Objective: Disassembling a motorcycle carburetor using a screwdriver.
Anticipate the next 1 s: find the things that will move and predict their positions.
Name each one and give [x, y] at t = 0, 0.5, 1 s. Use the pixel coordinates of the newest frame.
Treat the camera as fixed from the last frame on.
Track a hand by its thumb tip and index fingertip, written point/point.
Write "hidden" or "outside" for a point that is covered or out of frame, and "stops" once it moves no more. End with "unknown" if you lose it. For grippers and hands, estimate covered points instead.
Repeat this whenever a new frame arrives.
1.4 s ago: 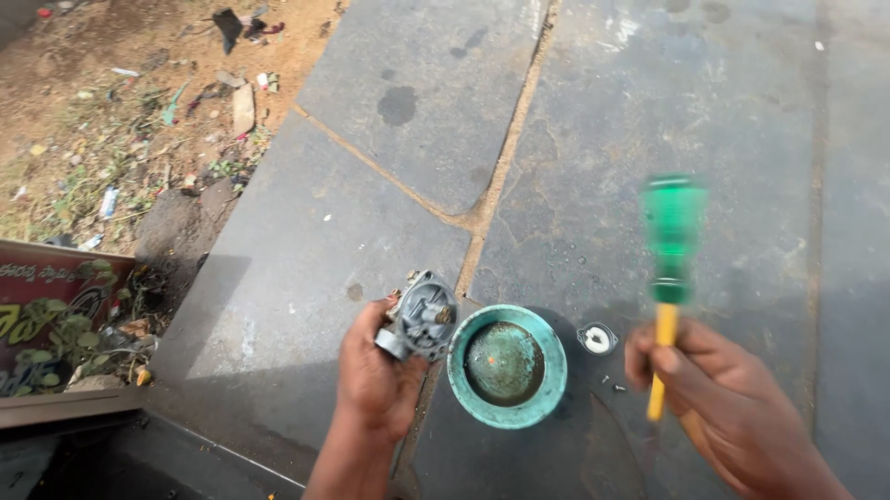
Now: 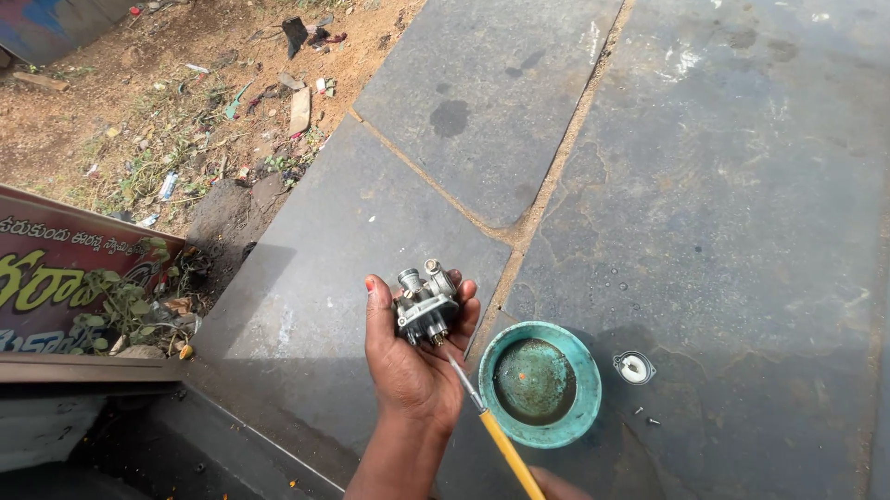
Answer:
left hand: [369, 282]/[430, 273] [353, 283]/[420, 271] [351, 279]/[417, 265]

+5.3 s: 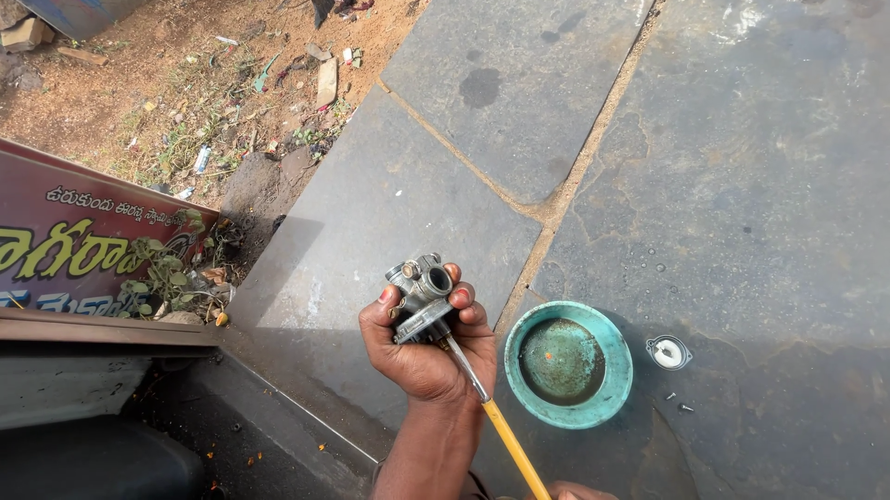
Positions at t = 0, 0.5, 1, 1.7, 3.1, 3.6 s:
grey metal carburetor: [421, 300] [428, 296] [433, 292] [427, 284] [434, 279] [477, 283]
yellow screwdriver with green handle: hidden hidden [524, 444] [522, 433] [533, 425] [550, 400]
left hand: [384, 292]/[430, 268] [394, 286]/[434, 269] [394, 282]/[428, 268] [386, 279]/[419, 259] [403, 268]/[432, 256] [448, 263]/[464, 261]

